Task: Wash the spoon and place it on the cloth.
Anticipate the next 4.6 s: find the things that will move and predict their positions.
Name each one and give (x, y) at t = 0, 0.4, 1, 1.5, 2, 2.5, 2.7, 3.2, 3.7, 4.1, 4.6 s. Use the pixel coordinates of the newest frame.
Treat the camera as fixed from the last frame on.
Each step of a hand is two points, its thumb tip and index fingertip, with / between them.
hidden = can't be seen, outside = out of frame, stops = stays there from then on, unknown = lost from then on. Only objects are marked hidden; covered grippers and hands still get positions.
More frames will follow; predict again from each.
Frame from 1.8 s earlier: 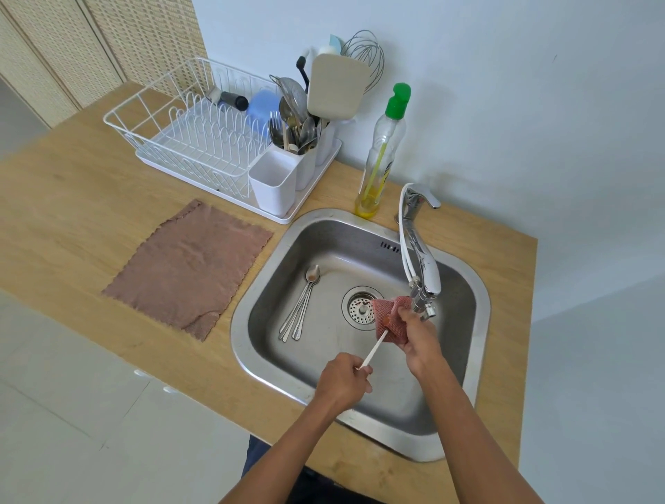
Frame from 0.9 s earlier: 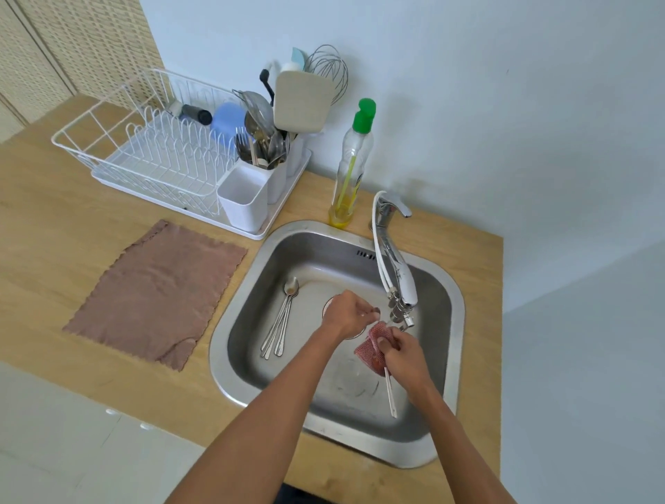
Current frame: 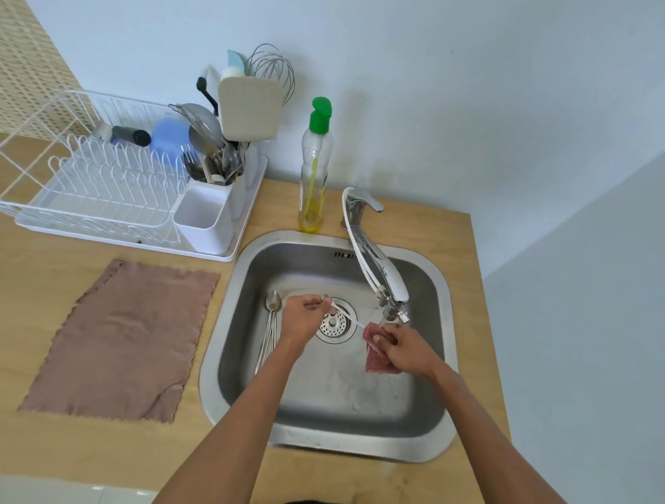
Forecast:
pink sponge: (379, 349) (393, 336) (375, 315) (364, 327) (368, 329) (365, 339) (367, 339) (378, 354) (368, 348) (373, 340) (361, 345)
long thin spoon with small bowl: (359, 324) (357, 327) (357, 348) (349, 351) (364, 352) (377, 363) (379, 361) (355, 309) (332, 319) (337, 326) (314, 323)
left hand: (329, 298)/(332, 306) (313, 335)/(321, 339) (334, 381)/(331, 391) (325, 387)/(322, 393) (347, 389)/(336, 403) (365, 302)/(362, 304) (371, 310)/(369, 310) (332, 273)/(333, 276) (294, 301)/(297, 306) (307, 321)/(311, 326) (281, 312)/(283, 312)
right hand: (375, 337)/(376, 346) (398, 319)/(394, 321) (389, 314)/(380, 304) (371, 316)/(367, 311) (376, 320)/(375, 315) (368, 335)/(366, 332) (370, 335)/(369, 333) (382, 347)/(377, 344) (379, 339)/(370, 339) (386, 333)/(378, 330) (368, 336)/(361, 336)

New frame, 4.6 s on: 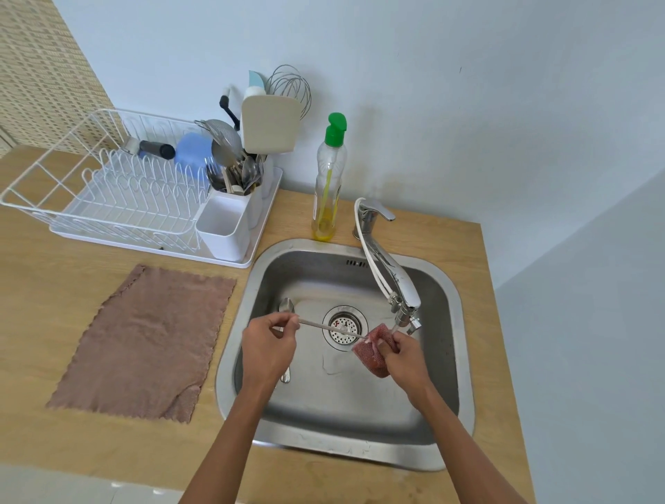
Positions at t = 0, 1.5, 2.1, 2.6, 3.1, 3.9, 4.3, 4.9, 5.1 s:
pink sponge: (373, 351) (453, 332) (390, 343) (385, 343) (386, 335) (371, 341) (369, 345) (376, 351) (376, 349)
long thin spoon with small bowl: (327, 327) (418, 338) (366, 346) (358, 347) (326, 347) (186, 330) (182, 335) stops
left hand: (295, 316)/(298, 317) (394, 339)/(389, 340) (349, 354)/(356, 360) (345, 353)/(350, 349) (317, 355)/(320, 359) (184, 328)/(170, 336) (283, 315)/(282, 314) (277, 330)/(279, 319) (279, 327)/(277, 318)
right hand: (380, 342)/(373, 343) (459, 326)/(455, 335) (398, 329)/(393, 333) (391, 328)/(391, 334) (394, 330)/(386, 333) (359, 330)/(370, 330) (375, 331)/(372, 328) (381, 338)/(380, 338) (379, 336)/(378, 337)

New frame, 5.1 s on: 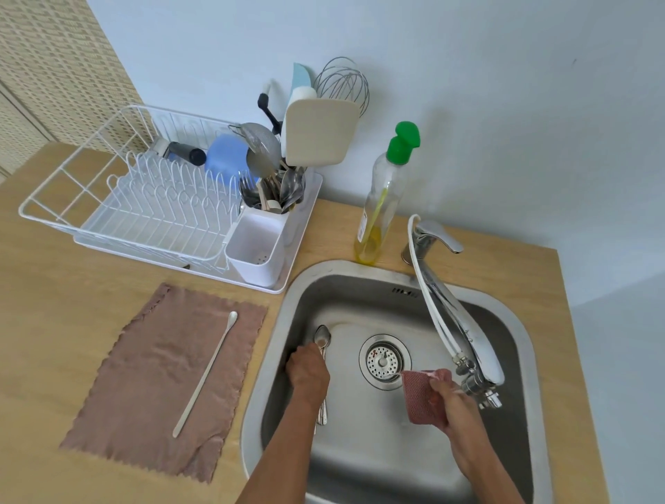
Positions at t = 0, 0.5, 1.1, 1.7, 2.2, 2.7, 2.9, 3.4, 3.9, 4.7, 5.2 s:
pink sponge: (424, 397) (422, 393) (416, 392) (409, 390) (437, 405) (453, 409) (451, 409) (447, 407) (449, 419) (443, 393) (446, 400)
metal spoon with oval bowl: hidden (328, 379) (379, 402) (387, 413) (402, 396) (415, 392) (415, 394) (409, 396) (410, 404) (412, 394) (416, 393)
left hand: (312, 359)/(310, 346) (332, 370)/(336, 372) (378, 396)/(381, 422) (383, 408)/(390, 437) (399, 389)/(369, 402) (406, 384)/(377, 399) (408, 385)/(375, 398) (402, 389)/(371, 408) (403, 396)/(377, 416) (405, 389)/(380, 414) (408, 385)/(383, 410)
right hand: (429, 383)/(426, 381) (444, 385)/(431, 374) (440, 385)/(418, 375) (410, 387)/(403, 376) (425, 391)/(425, 394) (447, 389)/(444, 405) (441, 400)/(436, 396) (437, 407)/(432, 399) (438, 411)/(431, 409) (437, 371)/(435, 385) (445, 379)/(438, 386)

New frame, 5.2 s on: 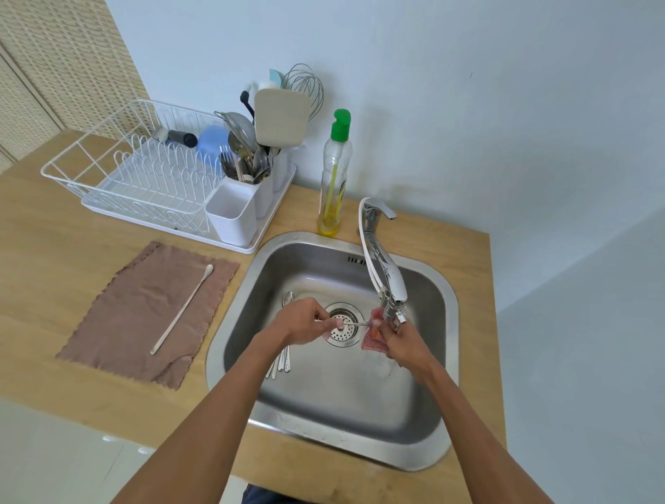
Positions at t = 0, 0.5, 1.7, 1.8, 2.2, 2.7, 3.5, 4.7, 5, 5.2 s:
pink sponge: (376, 333) (378, 339) (376, 344) (376, 339) (375, 336) (382, 338) (381, 345) (375, 349) (379, 344) (375, 337)
metal spoon with oval bowl: (350, 324) (348, 328) (347, 330) (346, 328) (348, 324) (350, 327) (349, 331) (345, 338) (352, 334) (346, 339)
left hand: (345, 318)/(323, 337) (346, 322)/(323, 344) (340, 323)/(320, 345) (339, 321)/(323, 341) (341, 318)/(328, 340) (346, 323)/(332, 342) (344, 325)/(326, 345) (341, 329)/(329, 351) (346, 330)/(332, 356) (340, 334)/(326, 360)
right hand: (376, 317)/(370, 321) (378, 324)/(371, 325) (368, 336)/(365, 333) (371, 321)/(365, 325) (378, 316)/(370, 319) (373, 321)/(373, 328) (368, 333)/(370, 336) (369, 342)/(366, 340) (385, 322)/(381, 337) (375, 333)/(369, 324)

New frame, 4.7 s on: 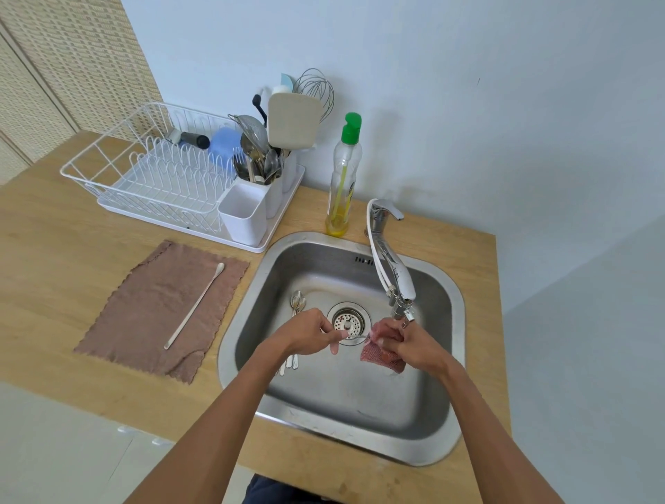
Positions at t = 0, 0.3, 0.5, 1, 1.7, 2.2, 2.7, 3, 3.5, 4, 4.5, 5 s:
pink sponge: (382, 347) (387, 343) (382, 336) (379, 337) (367, 326) (365, 336) (371, 334) (371, 343) (384, 348) (388, 350) (380, 339) (390, 344)
metal spoon with oval bowl: (353, 336) (360, 332) (355, 337) (360, 360) (354, 353) (346, 354) (355, 355) (369, 362) (392, 359) (387, 340) (369, 323) (367, 312)
left hand: (350, 327)/(337, 348) (355, 328)/(341, 354) (349, 332)/(335, 357) (343, 369)/(343, 394) (342, 365)/(348, 385) (331, 366)/(334, 388) (337, 376)/(339, 402) (358, 387)/(361, 417) (378, 299)/(371, 318) (365, 297)/(365, 300) (340, 285)/(342, 291) (327, 278)/(327, 283)
right hand: (377, 340)/(373, 339) (392, 321)/(388, 336) (382, 332)/(376, 323) (384, 325)/(375, 322) (376, 310)/(363, 311) (369, 321)/(360, 322) (378, 316)/(367, 318) (374, 326)/(360, 339) (382, 329)/(379, 352) (382, 333)/(385, 357) (372, 319)/(379, 352) (384, 323)/(386, 348)

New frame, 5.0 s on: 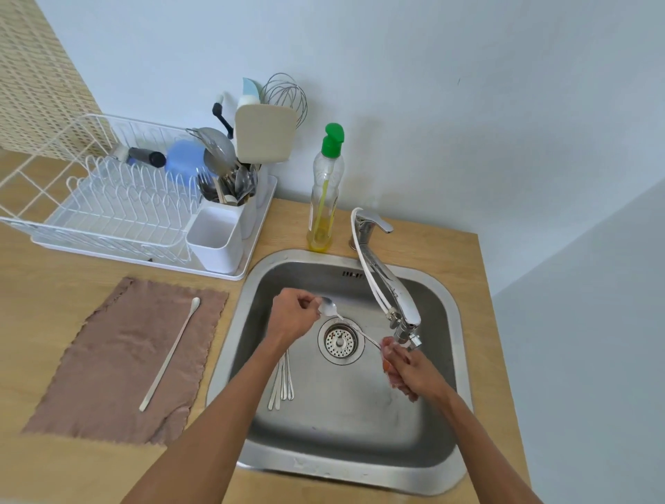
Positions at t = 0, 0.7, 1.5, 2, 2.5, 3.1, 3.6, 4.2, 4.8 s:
pink sponge: (393, 366) (381, 367) (368, 369) (377, 369) (386, 358) (386, 336) (377, 345) (385, 345) (373, 370)
metal spoon with oval bowl: (365, 335) (360, 351) (360, 352) (347, 334) (347, 331) (362, 353) (362, 356) (369, 360) (377, 382)
left hand: (318, 302)/(319, 307) (332, 323)/(325, 330) (331, 316)/(329, 319) (313, 308)/(313, 309) (310, 311)/(306, 316) (329, 360)/(326, 378) (337, 362)/(336, 379) (341, 374)/(338, 393) (336, 346)/(334, 357)
right hand: (384, 345)/(389, 370) (369, 357)/(365, 357) (358, 348)/(371, 370) (364, 345)/(376, 369) (375, 336)/(375, 357) (396, 335)/(388, 324) (385, 333)/(377, 330) (390, 333)/(385, 327) (373, 353)/(368, 362)

